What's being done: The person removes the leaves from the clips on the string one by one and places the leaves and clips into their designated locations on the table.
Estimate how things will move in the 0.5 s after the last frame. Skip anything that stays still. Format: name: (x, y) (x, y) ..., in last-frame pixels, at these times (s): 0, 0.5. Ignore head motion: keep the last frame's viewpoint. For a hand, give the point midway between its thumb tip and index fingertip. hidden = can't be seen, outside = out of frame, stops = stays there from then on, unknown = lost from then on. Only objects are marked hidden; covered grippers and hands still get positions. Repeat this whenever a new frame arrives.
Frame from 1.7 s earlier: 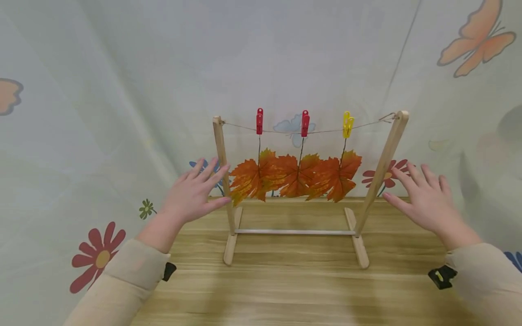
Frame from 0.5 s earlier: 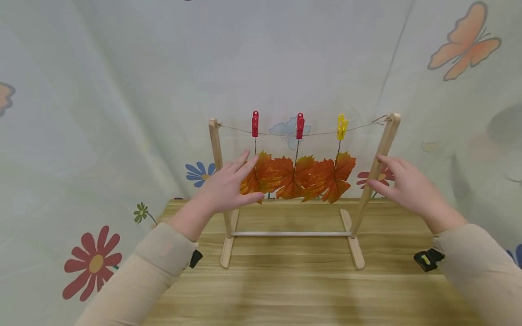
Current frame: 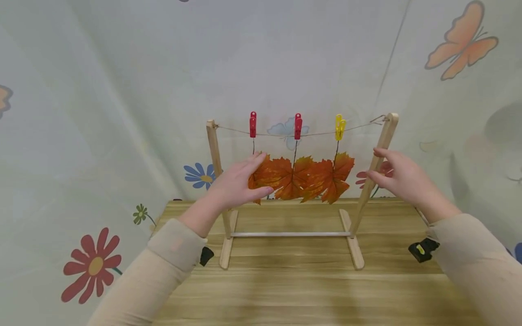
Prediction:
left hand: (265, 171) (277, 166)

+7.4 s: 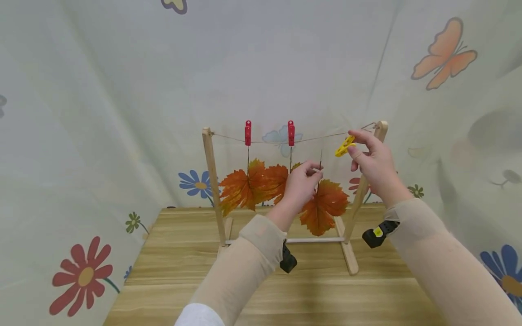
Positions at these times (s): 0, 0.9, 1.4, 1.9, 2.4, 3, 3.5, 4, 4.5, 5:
yellow clothespin: (345, 146) (341, 179) (338, 196) (336, 209) (333, 219) (332, 235) (329, 244) (328, 253) (327, 260) (328, 265)
orange maple leaf: (323, 206) (313, 225) (302, 238) (293, 239) (284, 248) (269, 262) (265, 269) (260, 275) stops
left hand: (317, 170) (301, 190) (288, 204) (275, 206) (264, 216) (249, 230) (241, 240) (231, 250) (228, 252) (225, 254)
right hand: (340, 139) (337, 174) (335, 191) (333, 205) (331, 215) (329, 230) (327, 240) (326, 250) (325, 256) (325, 260)

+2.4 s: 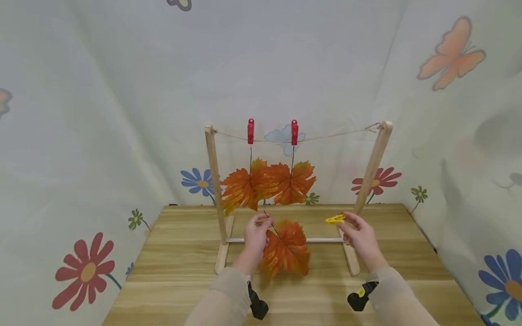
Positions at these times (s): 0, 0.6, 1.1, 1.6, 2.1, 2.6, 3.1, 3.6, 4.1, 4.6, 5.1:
yellow clothespin: (335, 219) (334, 235) (331, 244) (330, 254) (328, 260) (329, 265) (329, 270) stops
orange maple leaf: (285, 248) (270, 262) (266, 269) (261, 274) (258, 276) (258, 275) (259, 277) (259, 279) (259, 281) (261, 285) (261, 285)
left hand: (266, 215) (250, 229) (242, 239) (232, 248) (229, 251) (225, 252) (224, 256) (223, 258) (223, 256) (228, 244) (236, 233)
right hand: (333, 216) (331, 230) (329, 240) (327, 250) (326, 256) (327, 260) (328, 267) (328, 271) (329, 266) (332, 249) (330, 236)

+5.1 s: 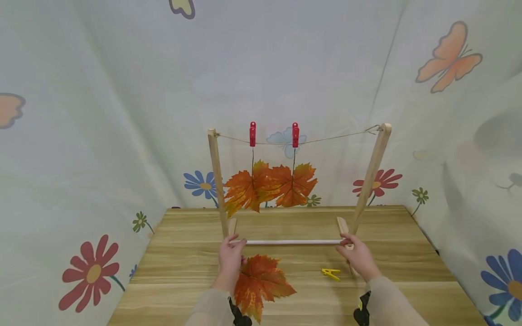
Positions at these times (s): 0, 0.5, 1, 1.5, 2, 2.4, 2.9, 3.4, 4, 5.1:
left hand: (238, 235) (249, 229) (266, 218) (271, 208) (273, 197) (275, 187) (276, 180) (277, 167) (283, 162) (290, 156)
right hand: (331, 238) (326, 229) (324, 218) (323, 208) (324, 189) (322, 180) (320, 172) (318, 165) (312, 152) (309, 141)

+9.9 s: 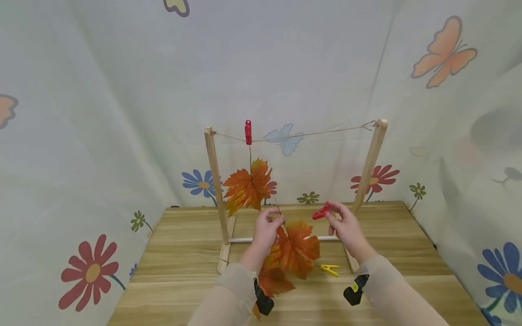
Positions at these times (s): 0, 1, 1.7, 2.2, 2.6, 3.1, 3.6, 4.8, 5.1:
red clothespin: (321, 212) (326, 236) (328, 248) (329, 260) (330, 268) (331, 275) (331, 276) (334, 280) (334, 280)
orange maple leaf: (294, 249) (279, 264) (268, 269) (262, 272) (261, 276) (260, 277) stops
left hand: (278, 212) (256, 229) (241, 239) (232, 244) (231, 248) (229, 252) (226, 254) (226, 254) (225, 249)
right hand: (319, 206) (324, 230) (326, 245) (327, 256) (328, 266) (328, 272) (329, 274) stops

